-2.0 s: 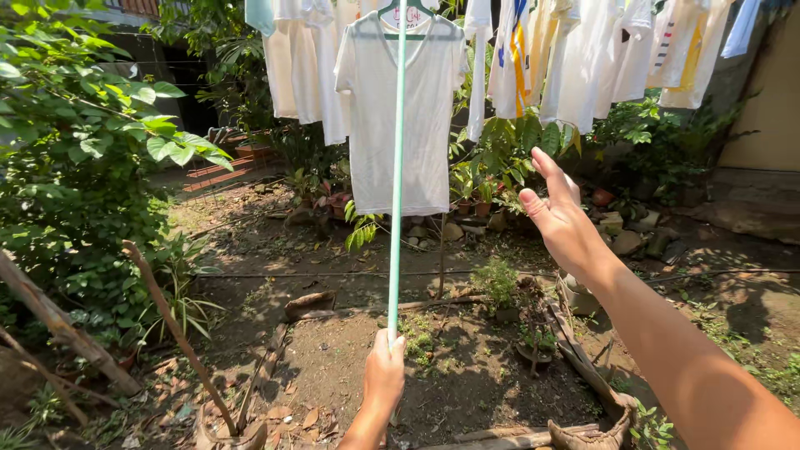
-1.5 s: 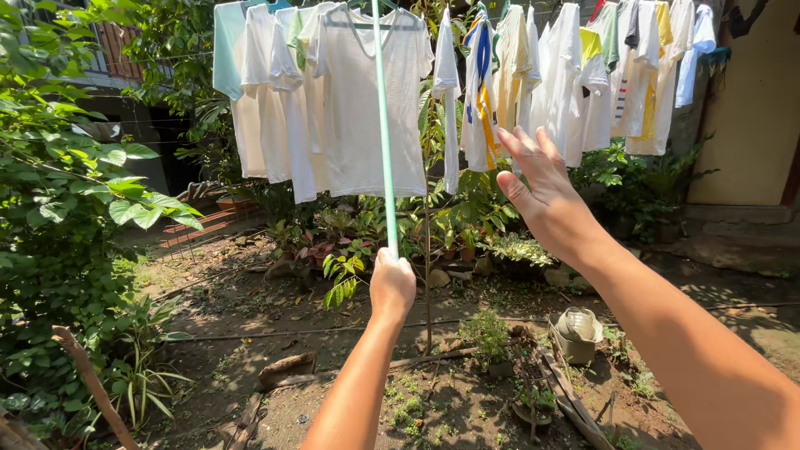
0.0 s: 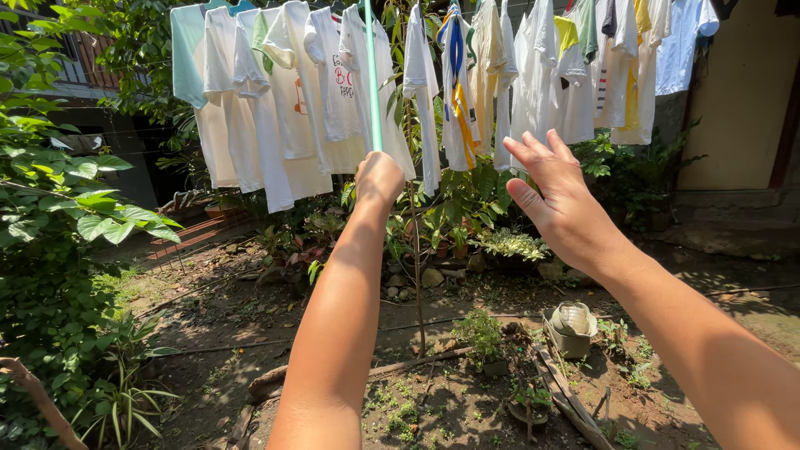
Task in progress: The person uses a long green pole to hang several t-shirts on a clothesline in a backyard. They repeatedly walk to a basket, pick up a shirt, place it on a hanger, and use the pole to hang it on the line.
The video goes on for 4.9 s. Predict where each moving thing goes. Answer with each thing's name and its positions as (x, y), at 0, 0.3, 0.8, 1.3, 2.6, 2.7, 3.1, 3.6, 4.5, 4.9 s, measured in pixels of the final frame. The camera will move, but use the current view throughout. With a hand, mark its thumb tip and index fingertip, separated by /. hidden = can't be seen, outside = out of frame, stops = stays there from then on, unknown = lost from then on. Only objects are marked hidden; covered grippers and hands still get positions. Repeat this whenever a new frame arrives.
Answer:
long green pole with forked tip: (372, 81) (387, 102) (401, 145) (437, 229) hidden hidden hidden hidden hidden hidden
white V-neck t-shirt on green hanger: (379, 94) (369, 96) (375, 110) (375, 110) hidden hidden hidden hidden hidden hidden
left hand: (388, 168)/(377, 166) (403, 154)/(410, 159) (421, 211)/(416, 213) (468, 324)/(463, 316) outside outside unknown
right hand: (510, 187)/(508, 143) (510, 191)/(509, 145) (505, 199)/(503, 153) (463, 258)/(481, 215) unknown

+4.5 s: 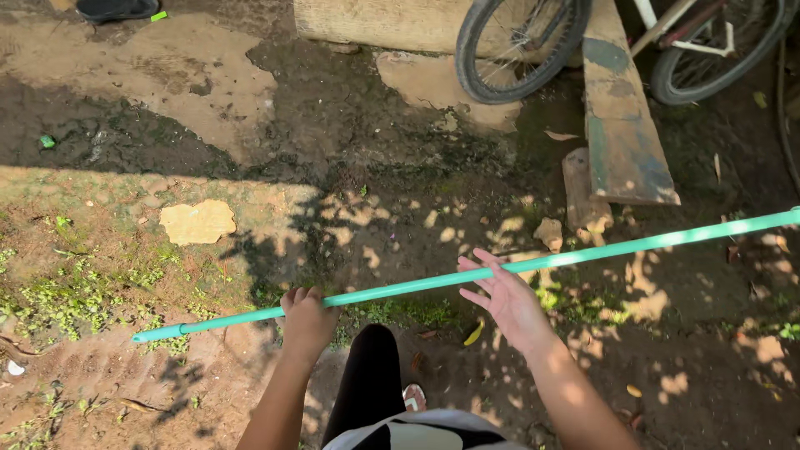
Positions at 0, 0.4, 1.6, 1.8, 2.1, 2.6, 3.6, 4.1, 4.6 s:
long green pole with forked tip: (481, 274) (474, 166) outside outside outside outside outside outside outside
left hand: (339, 307)/(324, 297) (359, 218)/(346, 211) (305, 24)/(293, 7) (265, 19)/(256, 2) outside outside outside outside outside
right hand: (497, 264)/(475, 250) (469, 171)/(488, 143) outside outside outside outside outside outside outside

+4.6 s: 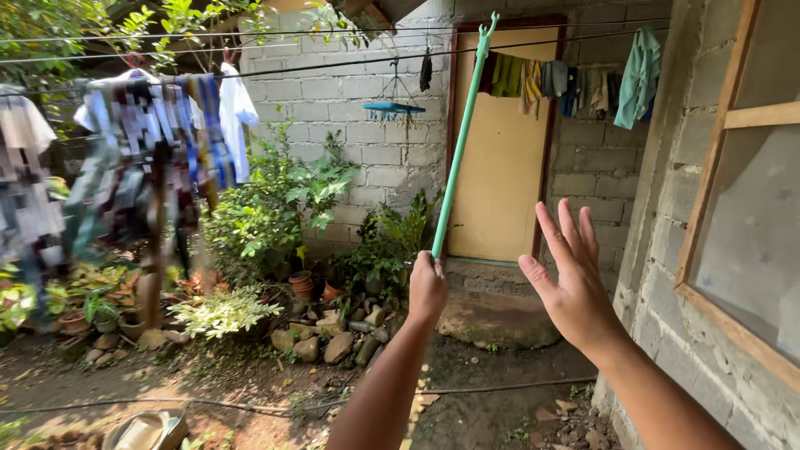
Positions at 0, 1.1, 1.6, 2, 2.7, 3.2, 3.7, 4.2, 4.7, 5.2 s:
long green pole with forked tip: (455, 169) (481, 239) (490, 386) stops
left hand: (435, 258)/(433, 261) (494, 285)/(487, 275) outside/(588, 423) outside outside outside outside outside outside outside
right hand: (520, 262)/(539, 207) (553, 283)/(571, 240) outside outside outside outside unknown

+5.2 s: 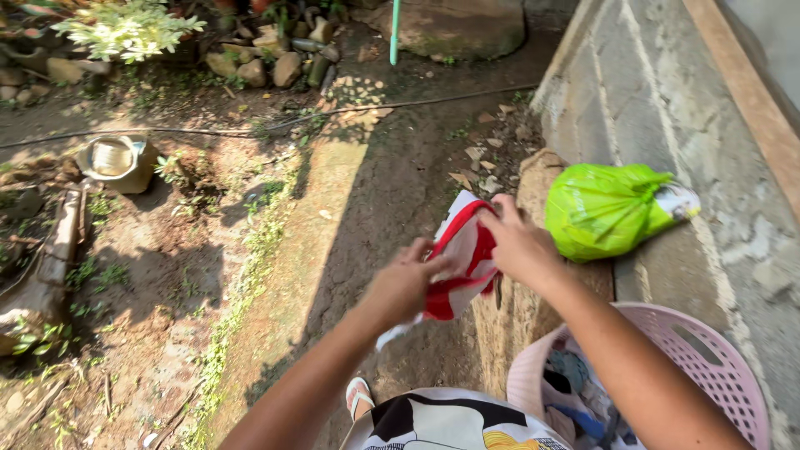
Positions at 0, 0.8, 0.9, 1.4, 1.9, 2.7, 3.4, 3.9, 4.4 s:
red and white cartoon t-shirt: (458, 256) (324, 284) (327, 290) (305, 215) (303, 193) (249, 146) (200, 114) (213, 117) (220, 153)
left hand: (421, 273)/(433, 259) (354, 205)/(351, 157) (366, 194)/(364, 145) (294, 165)/(301, 169) (234, 119)/(250, 120) (198, 117)/(204, 92) outside (52, 127)/(48, 118) (14, 57)/(10, 82)
right hand: (499, 246)/(480, 217) (390, 211)/(369, 187) (377, 197)/(362, 181) (387, 176)/(379, 173) (388, 95)/(370, 103) (344, 83)/(324, 79) outside outside (340, 60)/(336, 82)

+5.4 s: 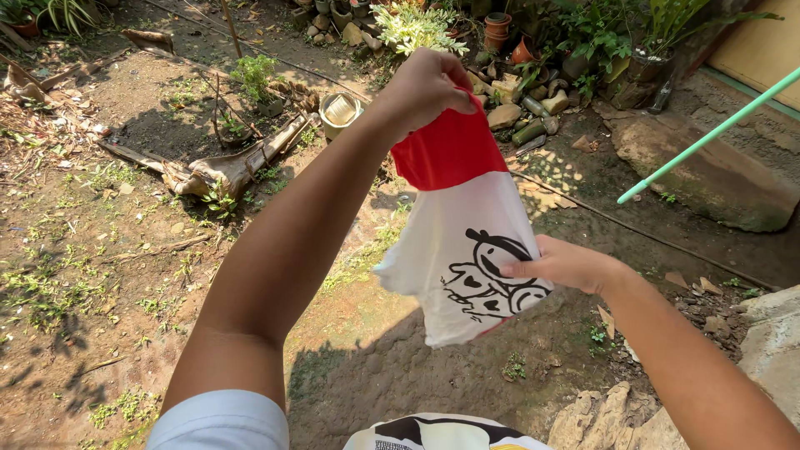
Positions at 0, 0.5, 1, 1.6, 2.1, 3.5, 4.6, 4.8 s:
red and white cartoon t-shirt: (465, 238) (484, 238) (499, 269) (479, 216) (489, 251) (440, 163) (446, 140) (431, 132)
left hand: (468, 107)/(466, 93) (458, 97)/(459, 84) (438, 226)/(435, 230) (363, 201)/(358, 202) (468, 148)/(479, 185) (385, 96)/(362, 87) (363, 33)/(359, 22) (366, 13)/(373, 8)
right hand: (510, 270)/(498, 261) (524, 254)/(512, 250) (541, 250)/(518, 222) (598, 173)/(584, 152) (494, 210)/(483, 206) (509, 58)/(503, 55) (542, 10)/outside outside

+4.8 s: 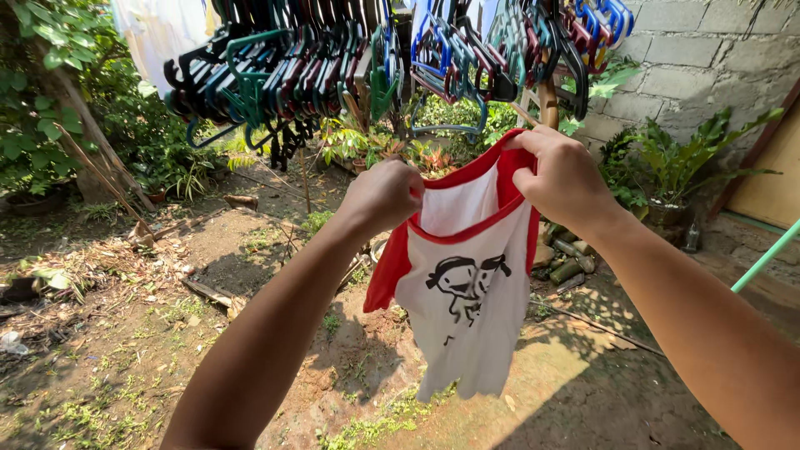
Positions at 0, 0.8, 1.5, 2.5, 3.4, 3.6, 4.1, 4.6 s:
red and white cartoon t-shirt: (462, 275) (483, 264) (480, 282) (511, 332) (625, 401) (652, 398) (660, 388) (673, 321)
black plastic hanger: hidden hidden (360, 7) (480, 282) (606, 312) (656, 327) (701, 328) (715, 254)
left hand: (412, 195)/(418, 191) (370, 46)/(360, 49) outside (403, 290)/(399, 285) (576, 358)/(578, 358) (566, 336)/(571, 331) (608, 294)/(610, 296) (612, 248)/(597, 249)
right hand: (524, 167)/(511, 146) (513, 136)/(494, 120) (511, 159)/(496, 148) (535, 285)/(521, 257) (630, 324)/(647, 309) (677, 339)/(698, 325) (721, 335)/(730, 324) (795, 297)/outside

